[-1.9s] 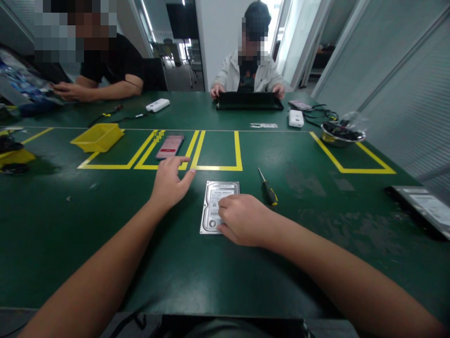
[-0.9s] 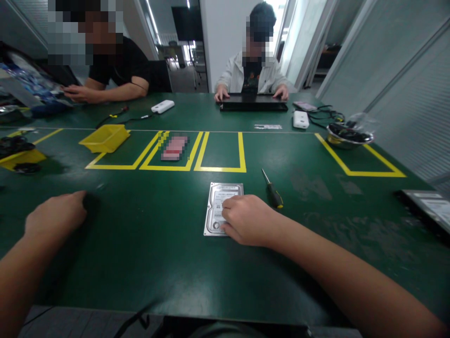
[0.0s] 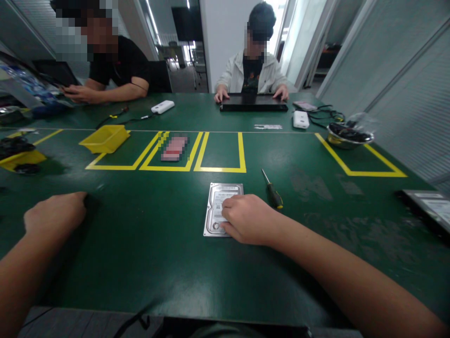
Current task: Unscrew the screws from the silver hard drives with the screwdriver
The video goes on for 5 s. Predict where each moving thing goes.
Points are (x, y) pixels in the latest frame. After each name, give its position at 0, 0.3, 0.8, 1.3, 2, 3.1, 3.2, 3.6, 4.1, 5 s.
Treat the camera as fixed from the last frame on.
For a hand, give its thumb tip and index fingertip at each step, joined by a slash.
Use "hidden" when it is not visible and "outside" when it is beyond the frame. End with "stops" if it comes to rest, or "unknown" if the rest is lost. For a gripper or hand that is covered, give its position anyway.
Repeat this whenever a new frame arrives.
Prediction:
left hand: (83, 207)/(87, 201) (83, 208)/(82, 207) (84, 205)/(80, 207) (86, 199)/(76, 205) (95, 198)/(81, 205) (207, 197)/(207, 204) (208, 199)/(206, 207) (206, 202)/(211, 202) (205, 204)/(209, 204) (206, 211)/(207, 213)

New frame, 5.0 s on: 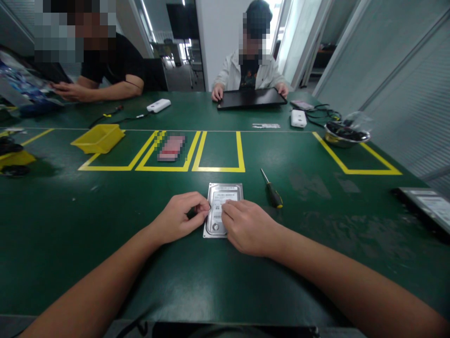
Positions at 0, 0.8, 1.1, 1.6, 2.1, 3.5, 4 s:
black and yellow screwdriver: (273, 192) (273, 192) (273, 192) (273, 192) (273, 192) (273, 192) (261, 174)
left hand: (206, 212)/(206, 215) (206, 210)/(207, 212) (206, 212)/(207, 215) (206, 221)/(205, 224) (204, 235)/(205, 237) (204, 237)/(204, 239) (202, 239)/(204, 236)
right hand: (225, 229)/(224, 222) (224, 229)/(224, 221) (224, 229)/(223, 220) (225, 230)/(223, 220) (224, 230)/(223, 221) (225, 230)/(224, 221) (255, 189)/(255, 188)

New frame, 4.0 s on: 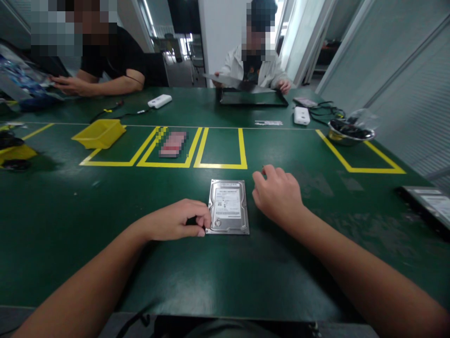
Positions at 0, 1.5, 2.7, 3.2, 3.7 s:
black and yellow screwdriver: (264, 170) (259, 219) (196, 207) (195, 208) (190, 214)
right hand: (259, 185)/(258, 184) (261, 235)/(265, 215) (195, 213)/(191, 194) (195, 213)/(190, 195) (193, 219)/(180, 203)

